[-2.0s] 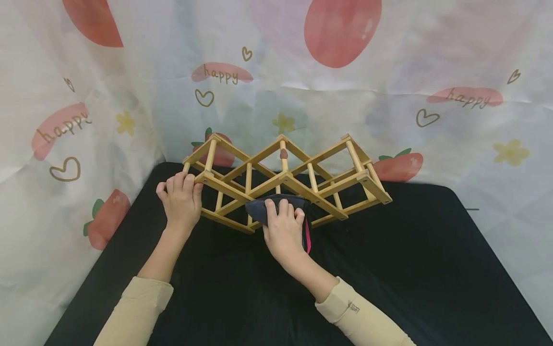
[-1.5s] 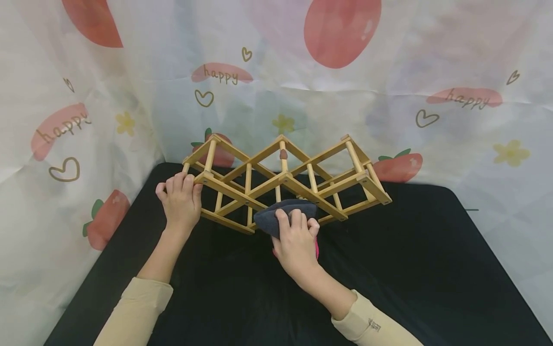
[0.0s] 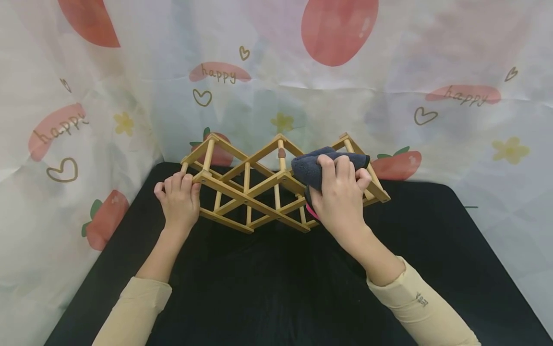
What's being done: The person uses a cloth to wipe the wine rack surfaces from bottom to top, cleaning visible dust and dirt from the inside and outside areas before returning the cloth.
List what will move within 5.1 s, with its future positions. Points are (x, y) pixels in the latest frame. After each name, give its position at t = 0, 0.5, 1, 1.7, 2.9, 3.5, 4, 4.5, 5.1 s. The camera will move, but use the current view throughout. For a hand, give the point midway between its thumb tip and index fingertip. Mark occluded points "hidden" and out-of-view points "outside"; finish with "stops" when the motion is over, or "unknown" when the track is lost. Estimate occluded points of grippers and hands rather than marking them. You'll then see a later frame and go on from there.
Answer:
dark blue cloth with pink trim: (328, 169) (313, 153) (303, 150) (296, 153) (298, 149) (300, 140) (303, 148) (313, 133) (306, 148)
right hand: (325, 168) (313, 150) (303, 145) (290, 144) (285, 151) (289, 143) (292, 153) (299, 136) (295, 150)

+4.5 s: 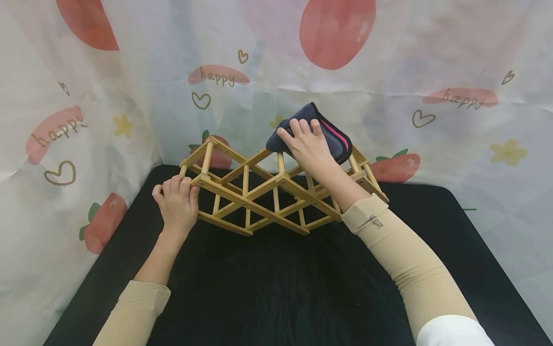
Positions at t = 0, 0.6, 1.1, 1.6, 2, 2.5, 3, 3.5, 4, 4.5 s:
dark blue cloth with pink trim: (311, 136) (304, 150) (304, 142) (304, 143) (303, 151) (302, 143) (302, 144) (304, 148) (330, 133) (392, 137)
right hand: (297, 139) (293, 153) (293, 142) (294, 143) (292, 155) (292, 143) (292, 147) (292, 153) (318, 140) (381, 141)

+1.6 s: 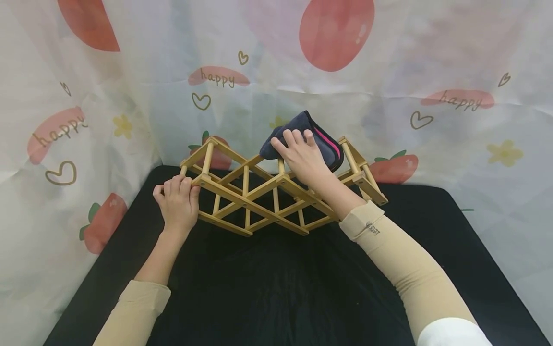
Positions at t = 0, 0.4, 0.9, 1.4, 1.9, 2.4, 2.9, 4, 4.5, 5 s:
dark blue cloth with pink trim: (303, 143) (302, 152) (302, 143) (302, 145) (304, 149) (330, 133) (390, 138) (432, 226) (433, 243) (425, 253)
right hand: (294, 143) (292, 155) (292, 143) (292, 147) (292, 153) (317, 140) (380, 142) (434, 229) (436, 247) (428, 255)

